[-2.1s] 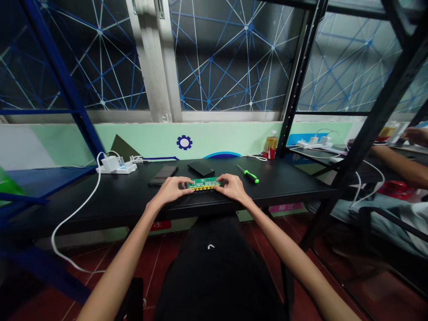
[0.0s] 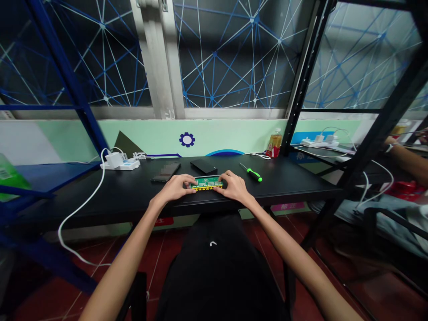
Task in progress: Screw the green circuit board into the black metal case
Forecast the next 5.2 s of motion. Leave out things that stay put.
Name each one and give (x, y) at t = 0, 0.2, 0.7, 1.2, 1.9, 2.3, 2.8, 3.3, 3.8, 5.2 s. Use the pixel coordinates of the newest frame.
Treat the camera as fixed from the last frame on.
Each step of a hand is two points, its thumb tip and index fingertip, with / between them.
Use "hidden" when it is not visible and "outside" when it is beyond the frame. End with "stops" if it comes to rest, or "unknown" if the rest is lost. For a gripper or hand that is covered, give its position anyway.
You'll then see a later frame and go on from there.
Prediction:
green and black screwdriver: (251, 172) (251, 172) (251, 172) (251, 172) (251, 172) (253, 166) (259, 159) (258, 161) (257, 157) (239, 161)
left hand: (196, 191)/(197, 186) (196, 192)/(198, 186) (201, 191)/(199, 170) (202, 190)/(202, 181) (202, 190)/(201, 171) (203, 190)/(201, 170) (202, 191)/(201, 170) (202, 191)/(201, 170) (203, 186)/(203, 172) (206, 179)/(208, 179)
right hand: (215, 188)/(220, 183) (215, 188)/(220, 183) (213, 186)/(219, 180) (213, 185)/(219, 180) (254, 167)/(261, 168) (255, 170)/(259, 169) (264, 151)/(267, 154) (261, 153)/(267, 159) (263, 149)/(265, 153) (249, 153)/(248, 156)

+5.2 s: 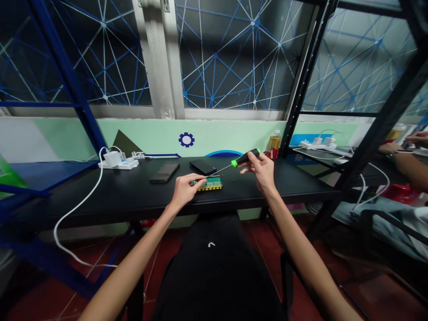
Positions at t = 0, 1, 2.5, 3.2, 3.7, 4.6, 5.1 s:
green and black screwdriver: (239, 161) (237, 163) (229, 157) (219, 158) (217, 158) (207, 156) (206, 157)
left hand: (205, 179)/(207, 180) (206, 181)/(209, 181) (206, 191)/(207, 183) stops
right hand: (248, 153)/(247, 157) (248, 156)/(245, 157) (232, 146)/(234, 147) (221, 147)/(224, 148) (217, 148)/(220, 150) (201, 145)/(203, 139) (204, 145)/(202, 139)

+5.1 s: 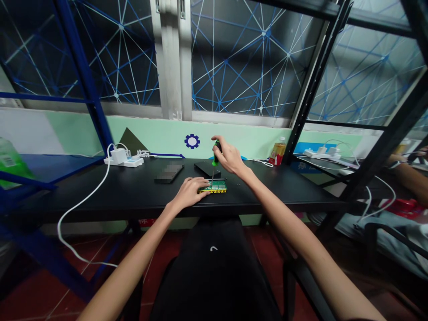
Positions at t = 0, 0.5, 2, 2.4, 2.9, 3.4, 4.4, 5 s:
right hand: (214, 147)/(211, 141) (210, 147)/(209, 142) (210, 148)/(206, 143) (203, 150)/(208, 147) (202, 151)/(206, 148) (203, 148)/(209, 146) (206, 148)/(203, 145) (207, 145)/(206, 144)

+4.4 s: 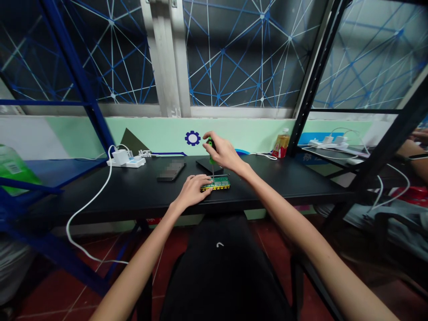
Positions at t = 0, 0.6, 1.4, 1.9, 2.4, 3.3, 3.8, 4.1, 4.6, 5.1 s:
right hand: (205, 144)/(202, 140) (207, 141)/(206, 140) (204, 142)/(207, 144) (205, 145)/(211, 144) (206, 144)/(210, 142) (203, 149)/(212, 143) (204, 149)/(209, 144) (209, 150)/(206, 142) (212, 146)/(212, 143) (213, 149)/(215, 146)

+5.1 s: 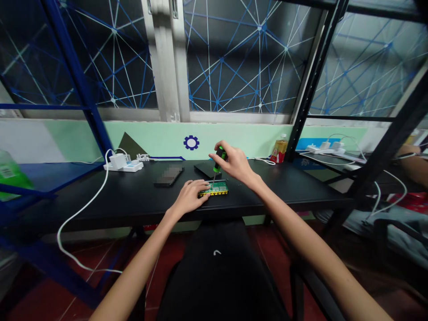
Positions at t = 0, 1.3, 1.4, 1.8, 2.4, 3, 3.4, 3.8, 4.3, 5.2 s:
green and black screwdriver: (217, 164) (215, 162) (215, 163) (267, 157) (269, 173) (256, 173) (252, 173) stops
left hand: (209, 194)/(212, 189) (208, 194)/(212, 189) (209, 194)/(212, 189) (210, 193)/(213, 190) (209, 194)/(213, 187) (217, 185)/(217, 182) (215, 187)/(216, 184) stops
right hand: (211, 155)/(214, 152) (206, 157)/(210, 146) (209, 155)/(210, 147) (270, 149)/(275, 143) (269, 165)/(275, 162) (263, 162)/(268, 161) (259, 164)/(265, 163) (257, 164)/(262, 163) stops

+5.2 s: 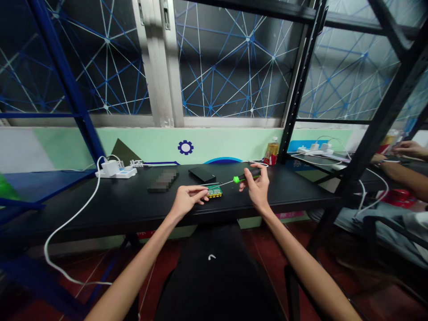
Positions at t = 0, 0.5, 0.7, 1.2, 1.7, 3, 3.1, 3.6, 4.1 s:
left hand: (209, 192)/(209, 190) (209, 191)/(209, 191) (209, 191)/(209, 190) (206, 188)/(209, 191) (205, 189)/(203, 196) (205, 193)/(200, 200) stops
right hand: (246, 170)/(252, 167) (248, 169)/(255, 167) (249, 168)/(255, 167) (255, 167)/(262, 164) (253, 169)/(261, 165) stops

